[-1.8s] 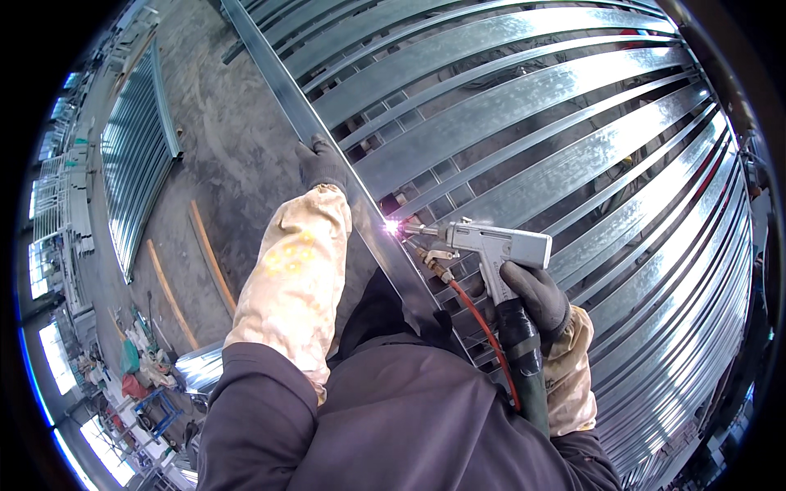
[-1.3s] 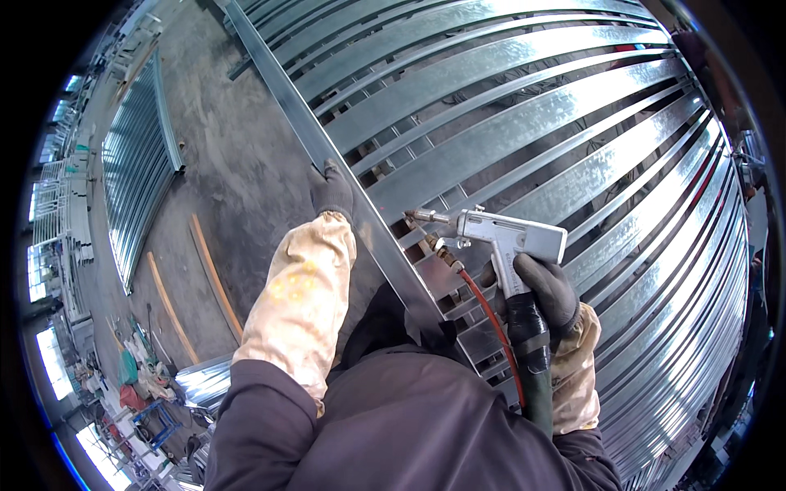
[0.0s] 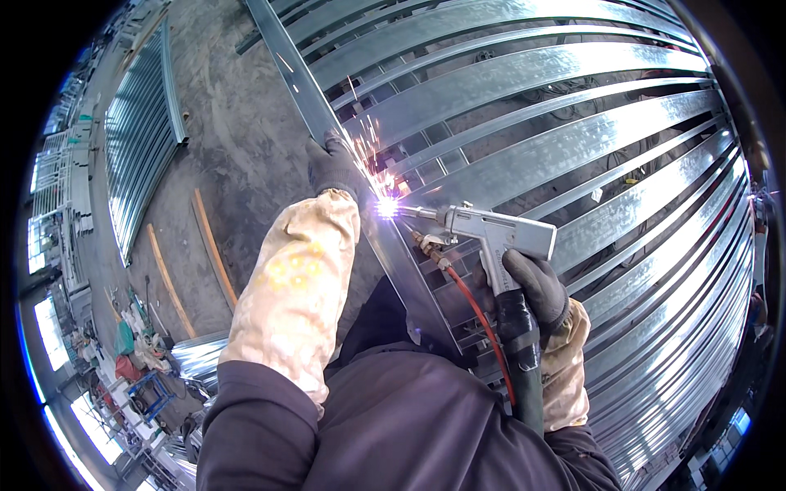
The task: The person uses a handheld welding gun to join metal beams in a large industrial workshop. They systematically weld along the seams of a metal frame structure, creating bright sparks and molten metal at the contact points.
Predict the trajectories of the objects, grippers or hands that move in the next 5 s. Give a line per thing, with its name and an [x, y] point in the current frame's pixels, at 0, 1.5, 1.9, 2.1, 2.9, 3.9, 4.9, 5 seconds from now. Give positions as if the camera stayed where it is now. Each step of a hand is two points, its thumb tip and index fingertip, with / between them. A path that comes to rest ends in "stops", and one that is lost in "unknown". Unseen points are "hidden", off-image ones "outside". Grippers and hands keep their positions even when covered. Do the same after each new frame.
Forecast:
silver handheld welding gun: [497, 238] [504, 258] [506, 264] [504, 265] [509, 275] [512, 287] [530, 261] [519, 251]
right hand: [508, 251]/[484, 264] [511, 271]/[491, 276] [514, 277]/[493, 283] [513, 279]/[492, 284] [521, 287]/[496, 293] [521, 302]/[497, 304] [543, 277]/[510, 285] [534, 264]/[501, 277]

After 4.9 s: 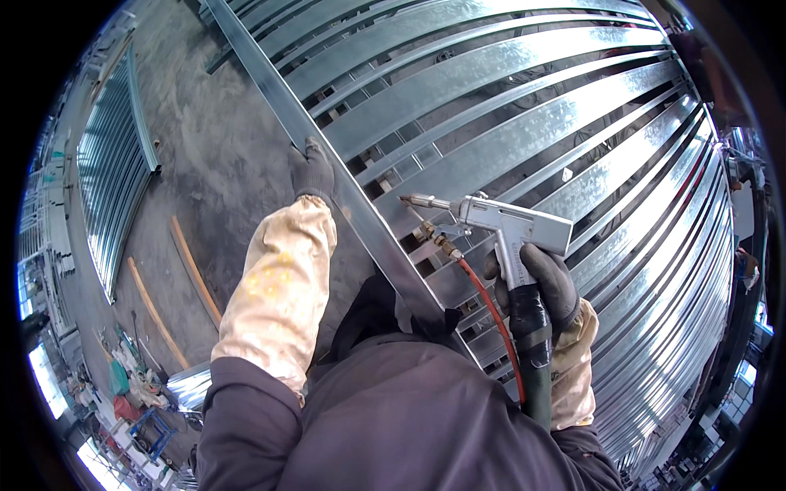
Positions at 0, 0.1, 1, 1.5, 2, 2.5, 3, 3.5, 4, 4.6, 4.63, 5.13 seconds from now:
silver handheld welding gun: [513, 231] [502, 223] [471, 197] [471, 200] [474, 203] [476, 208] [477, 210] [480, 176] [441, 141] stops
left hand: [308, 135]/[291, 142] [304, 129]/[287, 134] [291, 99]/[269, 117] [291, 99]/[271, 118] [293, 100]/[271, 117] [292, 99]/[270, 117] [292, 99]/[266, 116] [288, 102]/[265, 114] [289, 107]/[269, 118] [291, 107]/[271, 121] [291, 107]/[272, 122] [296, 105]/[282, 121]
right hand: [528, 243]/[498, 257] [518, 232]/[489, 250] [485, 204]/[464, 224] [487, 207]/[461, 224] [488, 211]/[463, 227] [488, 217]/[466, 231] [491, 221]/[466, 235] [496, 182]/[468, 198] [455, 147]/[432, 171] [447, 150]/[425, 168] [447, 150]/[425, 168] [449, 155]/[430, 173]

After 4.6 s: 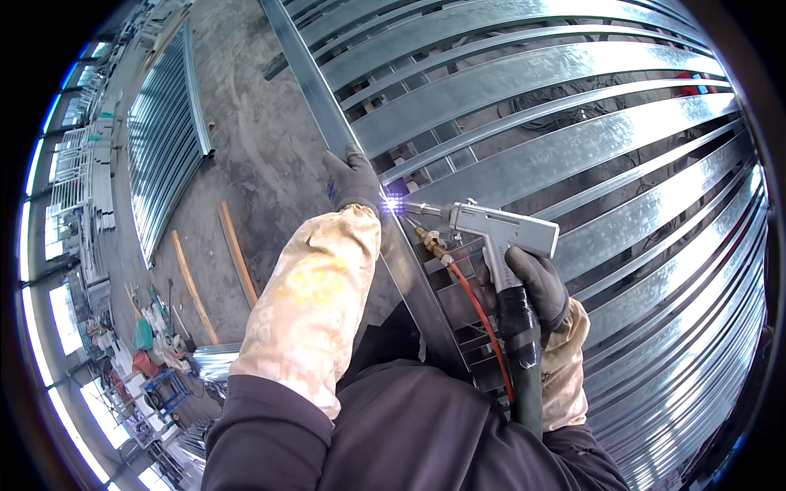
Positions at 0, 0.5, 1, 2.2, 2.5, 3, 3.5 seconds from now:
silver handheld welding gun: [501, 234] [506, 238] [501, 243] [505, 256] [505, 261] [508, 264] [509, 269]
right hand: [512, 249]/[486, 258] [514, 254]/[491, 265] [512, 259]/[490, 269] [516, 271]/[492, 284] [517, 274]/[492, 287] [517, 279]/[494, 289] [519, 285]/[494, 290]

